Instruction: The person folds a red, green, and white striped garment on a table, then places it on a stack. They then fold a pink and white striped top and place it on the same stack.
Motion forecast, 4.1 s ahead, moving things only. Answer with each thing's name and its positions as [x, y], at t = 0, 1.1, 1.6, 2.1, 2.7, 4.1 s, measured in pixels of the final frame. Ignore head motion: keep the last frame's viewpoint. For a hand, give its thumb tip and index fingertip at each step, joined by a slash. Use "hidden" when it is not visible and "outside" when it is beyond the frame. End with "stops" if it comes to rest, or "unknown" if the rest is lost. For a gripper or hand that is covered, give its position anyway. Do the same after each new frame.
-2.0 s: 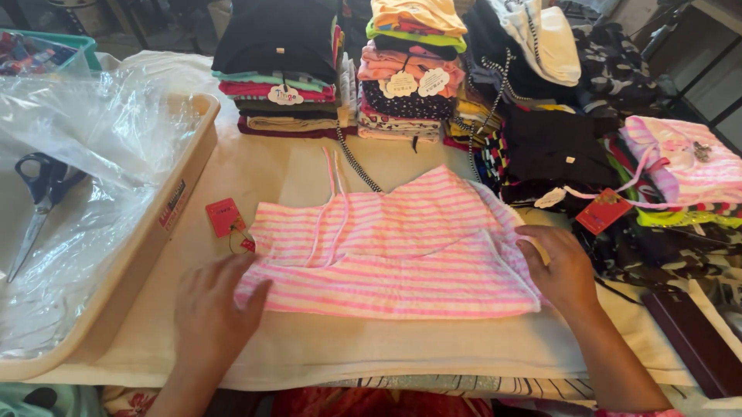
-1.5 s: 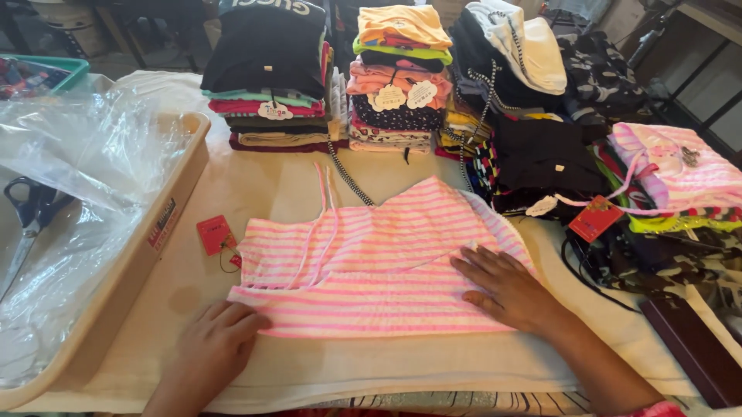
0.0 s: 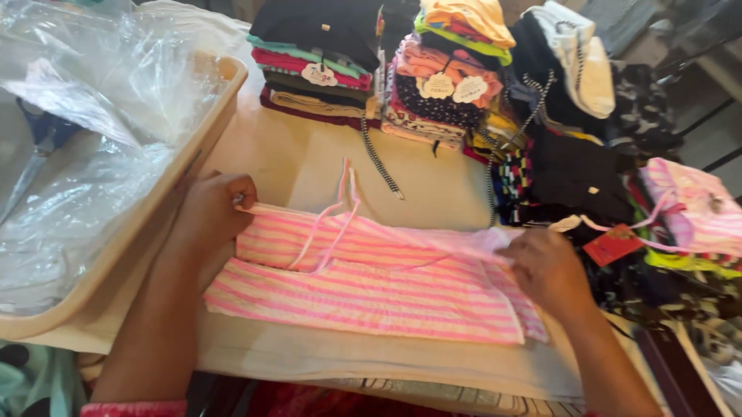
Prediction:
pink and white striped top: [371, 278] [358, 286] [365, 283] [383, 284] [383, 286] [366, 283]
left hand: [245, 217]/[247, 206] [238, 225]/[248, 226] [245, 214]/[259, 210] [333, 247]/[334, 243] [326, 254]/[327, 248] [449, 331]/[466, 303]
right hand: [515, 263]/[503, 252] [382, 268]/[386, 254] [442, 298]/[442, 281] [412, 325]/[411, 296] [443, 287]/[448, 263] [496, 299]/[510, 271]

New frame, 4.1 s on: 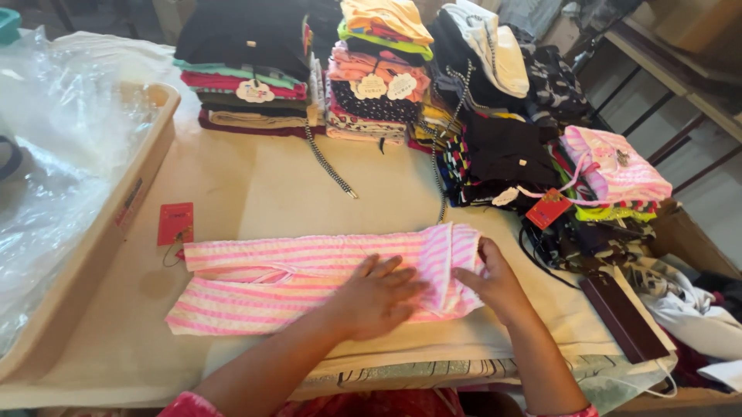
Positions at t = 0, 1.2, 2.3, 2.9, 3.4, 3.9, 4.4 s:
pink and white striped top: [330, 281] [341, 281] [341, 259] [345, 247] [354, 251] [350, 252] [347, 253]
left hand: [413, 309]/[426, 281] [354, 246]/[341, 210] [435, 286]/[418, 209] [406, 284]/[429, 237] [406, 260]/[445, 218] [418, 276]/[406, 273] [413, 299]/[397, 221]
right hand: [453, 272]/[462, 245] [409, 227]/[402, 251] [410, 237]/[417, 209] [408, 239]/[413, 207] [444, 291]/[439, 259] [442, 288]/[442, 271] [446, 263]/[446, 258]

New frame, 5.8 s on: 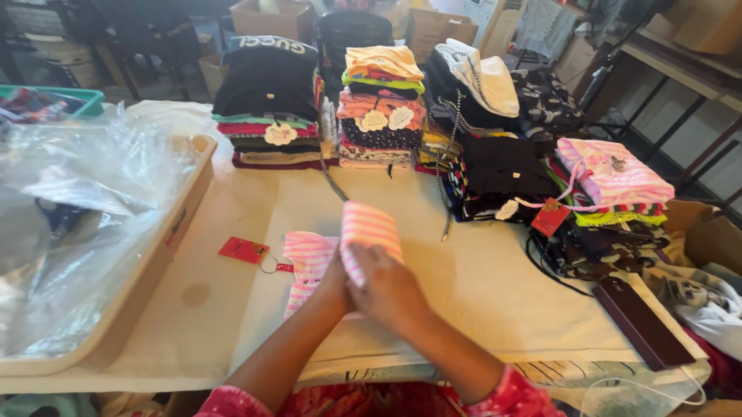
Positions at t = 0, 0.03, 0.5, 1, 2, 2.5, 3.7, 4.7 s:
pink and white striped top: [354, 241] [352, 242] [347, 255] [339, 266] [336, 270] [334, 277] [345, 269] [364, 227]
left hand: [361, 241]/[384, 233] [356, 239]/[381, 231] [314, 231]/[345, 217] [344, 276]/[341, 235] [311, 247]/[314, 228] [309, 242]/[289, 216] [306, 246]/[312, 230] [348, 227]/[347, 217]
right hand: [353, 285]/[357, 243] [344, 289]/[348, 246] [371, 253]/[372, 225] [352, 275]/[360, 236] [347, 282]/[355, 240] [344, 287]/[349, 244] [373, 249]/[381, 246] [414, 205]/[388, 206]

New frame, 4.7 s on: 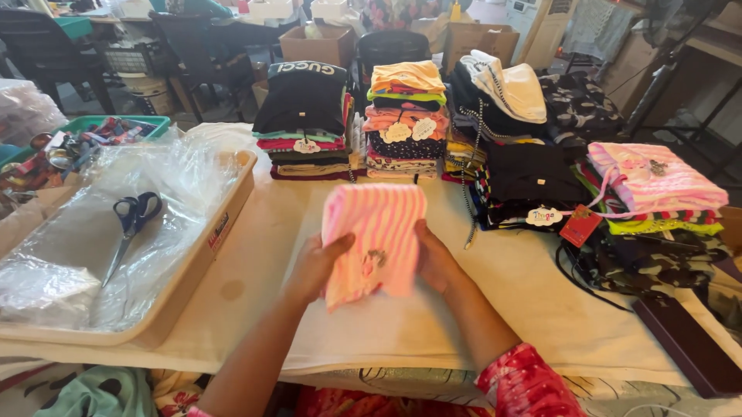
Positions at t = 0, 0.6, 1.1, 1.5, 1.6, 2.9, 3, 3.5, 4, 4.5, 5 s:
pink and white striped top: [372, 241] [380, 247] [365, 245] [365, 249] [364, 246] [367, 252] [365, 254] [366, 254] [365, 253] [369, 254] [373, 257]
left hand: [353, 241]/[355, 231] [358, 248]/[359, 239] [382, 266]/[377, 237] [393, 262]/[390, 247] [389, 255]/[387, 244] [333, 242]/[316, 235] [333, 245]/[314, 236] [333, 262]/[318, 230] [331, 259]/[322, 226] [339, 258]/[332, 239] [347, 257]/[334, 264]
right hand: [423, 220]/[400, 221] [416, 237]/[416, 242] [420, 238]/[415, 244] [417, 242]/[416, 241] [415, 244]/[413, 241] [398, 224]/[420, 228] [393, 236]/[415, 231] [404, 247]/[413, 233] [398, 243]/[407, 230] [401, 235]/[417, 246] [396, 245]/[415, 246]

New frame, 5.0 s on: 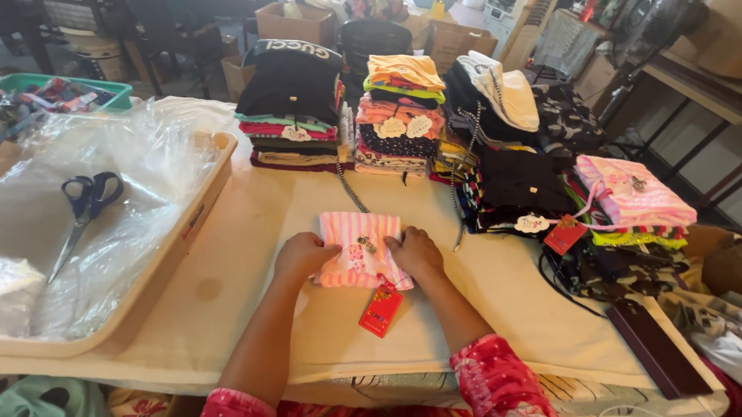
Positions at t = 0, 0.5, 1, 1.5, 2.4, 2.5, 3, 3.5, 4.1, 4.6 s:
pink and white striped top: [363, 250] [365, 236] [367, 239] [422, 202] [382, 230] [375, 240] [361, 253] [355, 250] [359, 254] [360, 263]
left hand: [337, 249]/[321, 256] [343, 237]/[342, 224] [340, 240]/[341, 217] [325, 216]/[330, 210] [342, 228]/[348, 219] [342, 232]/[338, 216] [365, 256]/[355, 235] [377, 290]/[389, 270] [364, 262]/[354, 259] [330, 263]/[313, 250]
right hand: [387, 238]/[405, 241] [401, 219]/[388, 224] [399, 236]/[380, 228] [449, 210]/[439, 191] [401, 237]/[390, 223] [395, 244]/[386, 230] [412, 262]/[418, 248] [410, 251]/[410, 235] [398, 241]/[408, 241] [383, 249]/[394, 237]

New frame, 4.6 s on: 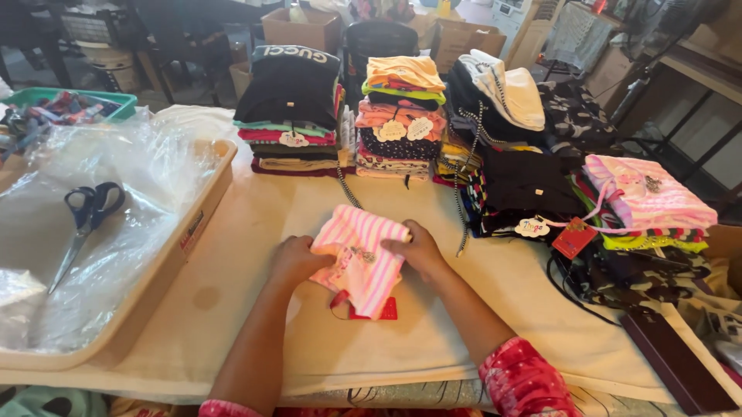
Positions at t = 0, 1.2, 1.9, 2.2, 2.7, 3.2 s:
pink and white striped top: [361, 258] [377, 250] [649, 132] [659, 166] [667, 165] [670, 169]
left hand: [331, 258]/[315, 246] [352, 261]/[361, 228] [351, 240]/[352, 228] stops
right hand: [382, 244]/[394, 232] [409, 236]/[386, 232] [662, 145]/[652, 126] [677, 172]/[667, 158] [686, 166]/[684, 157] outside

